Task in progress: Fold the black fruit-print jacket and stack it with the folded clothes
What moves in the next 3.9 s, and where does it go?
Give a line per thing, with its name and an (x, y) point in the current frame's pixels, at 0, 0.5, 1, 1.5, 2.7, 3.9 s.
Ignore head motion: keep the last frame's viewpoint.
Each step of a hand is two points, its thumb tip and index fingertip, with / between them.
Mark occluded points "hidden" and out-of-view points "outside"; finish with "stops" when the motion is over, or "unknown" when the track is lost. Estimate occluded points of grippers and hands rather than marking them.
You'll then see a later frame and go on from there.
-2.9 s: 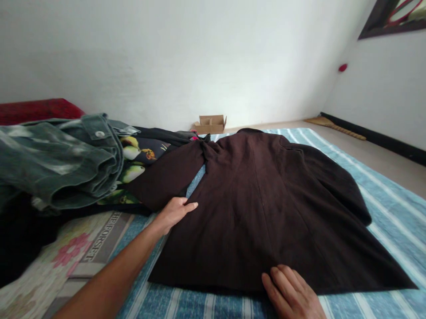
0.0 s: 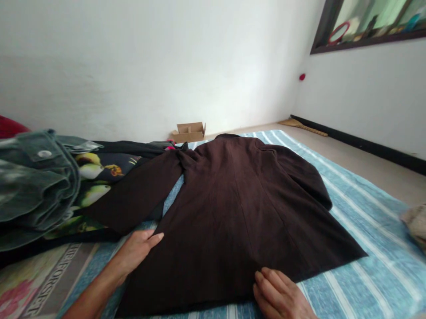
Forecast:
dark brown jacket: (234, 206) (236, 194) (237, 186) (236, 184) (232, 184) (230, 183)

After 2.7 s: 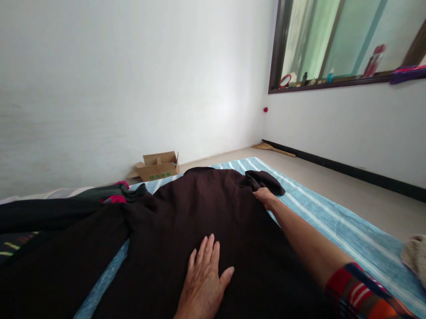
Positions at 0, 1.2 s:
right hand: (247, 189)/(248, 193) (255, 191)/(261, 175)

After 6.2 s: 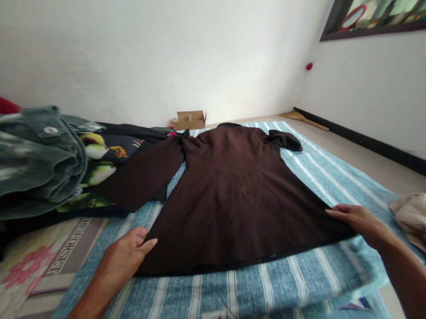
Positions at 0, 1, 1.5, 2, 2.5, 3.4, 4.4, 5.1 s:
left hand: (156, 239)/(148, 234) (237, 217)/(236, 229) (239, 189)/(240, 197) (240, 173)/(242, 179) (239, 167)/(240, 173) (241, 238)/(241, 243) (249, 195)/(237, 180) (251, 200)/(236, 181)
right hand: (323, 211)/(329, 219) (276, 272)/(264, 269) (260, 266)/(251, 259) (261, 266)/(251, 259) (261, 267)/(251, 259) (268, 265)/(260, 258) (320, 208)/(324, 216) (287, 196)/(287, 184)

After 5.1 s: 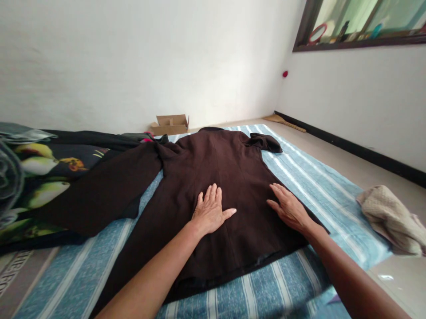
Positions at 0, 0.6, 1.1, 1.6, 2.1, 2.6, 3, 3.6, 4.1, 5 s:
dark brown jacket: (220, 193) (220, 193) (220, 193) (220, 193) (218, 199) (219, 199) (216, 200) (216, 201) (213, 200) (211, 200)
left hand: (235, 208)/(219, 189) (234, 208)/(218, 189) (234, 210)/(219, 190) (204, 216)/(206, 202) (152, 213)/(154, 212) (145, 229)/(139, 234) (128, 255)/(116, 266) (105, 306)/(100, 293) (97, 307)/(87, 318) (106, 276)/(97, 284)
right hand: (269, 201)/(270, 188) (256, 192)/(263, 182) (248, 184)/(255, 179) (217, 217)/(216, 203) (217, 221)/(217, 205) (217, 223)/(217, 206) (216, 268)/(209, 232) (215, 303)/(200, 262) (215, 293)/(205, 278) (209, 298)/(201, 288)

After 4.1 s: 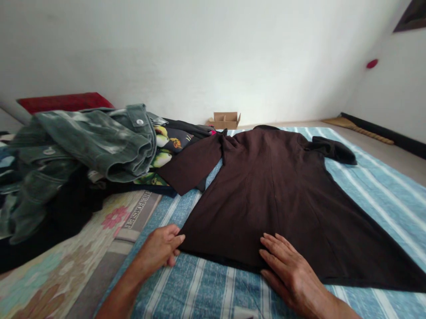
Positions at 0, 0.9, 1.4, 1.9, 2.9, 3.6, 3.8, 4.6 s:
dark brown jacket: (273, 190) (270, 189) (266, 188) (265, 181) (267, 190) (269, 189) (267, 189) (273, 187)
left hand: (187, 235)/(180, 240) (191, 218)/(186, 221) (225, 170)/(225, 165) (234, 161)/(235, 158) (244, 170)/(234, 165) (253, 181)/(243, 170) (263, 192)/(254, 177) (276, 254)/(278, 226)
right hand: (266, 269)/(258, 252) (264, 269)/(255, 258) (255, 254)/(252, 257) (326, 168)/(326, 175) (325, 178)/(331, 190) (351, 212)/(364, 222) (360, 223)/(375, 235) (334, 254)/(329, 249)

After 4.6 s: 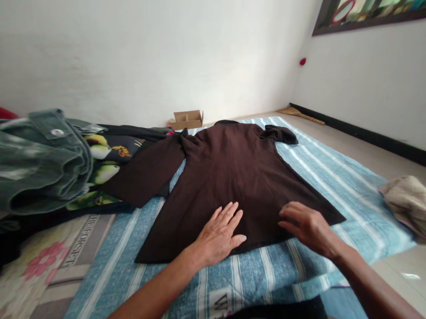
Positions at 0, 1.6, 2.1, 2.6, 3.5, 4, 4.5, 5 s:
dark brown jacket: (234, 179) (229, 181) (226, 176) (226, 176) (226, 176) (230, 170) stops
left hand: (243, 237)/(243, 212) (236, 237)/(238, 232) (244, 221)/(241, 197) (238, 204)/(240, 201) (239, 148)/(227, 143) stops

